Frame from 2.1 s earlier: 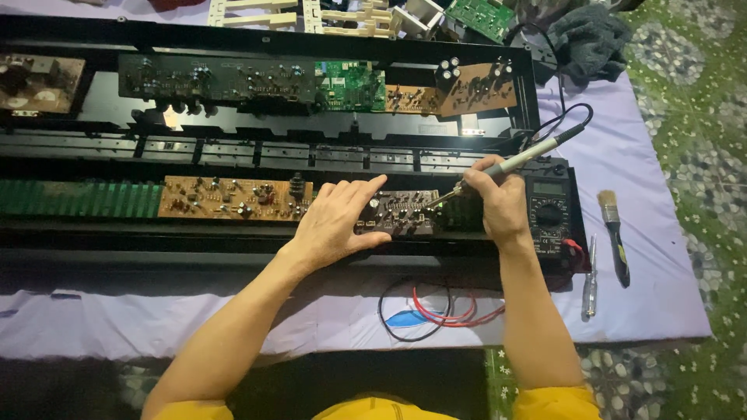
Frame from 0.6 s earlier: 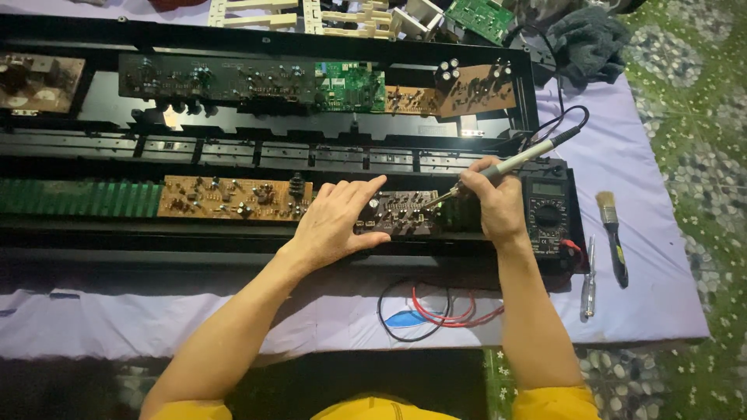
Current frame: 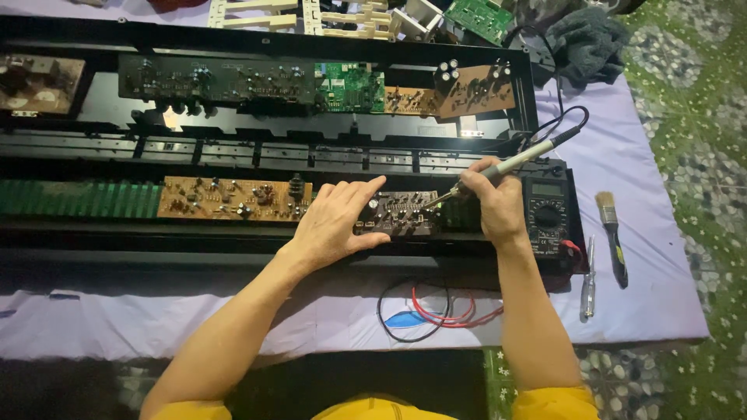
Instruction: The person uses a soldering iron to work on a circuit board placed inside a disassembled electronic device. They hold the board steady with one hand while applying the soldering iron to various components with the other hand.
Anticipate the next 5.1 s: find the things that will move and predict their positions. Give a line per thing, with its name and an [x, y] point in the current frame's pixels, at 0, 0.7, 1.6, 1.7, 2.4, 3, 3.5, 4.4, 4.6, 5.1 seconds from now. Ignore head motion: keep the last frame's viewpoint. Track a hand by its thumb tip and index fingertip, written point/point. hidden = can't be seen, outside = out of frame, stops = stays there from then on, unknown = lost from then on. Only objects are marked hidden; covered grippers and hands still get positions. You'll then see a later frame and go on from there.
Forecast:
right hand: [461, 172]/[465, 175] [463, 172]/[468, 175] [460, 171]/[465, 174] [461, 170]/[466, 173] [465, 166]/[469, 171] [463, 168]/[468, 170] [462, 167]/[466, 170] [472, 161]/[474, 168] stops

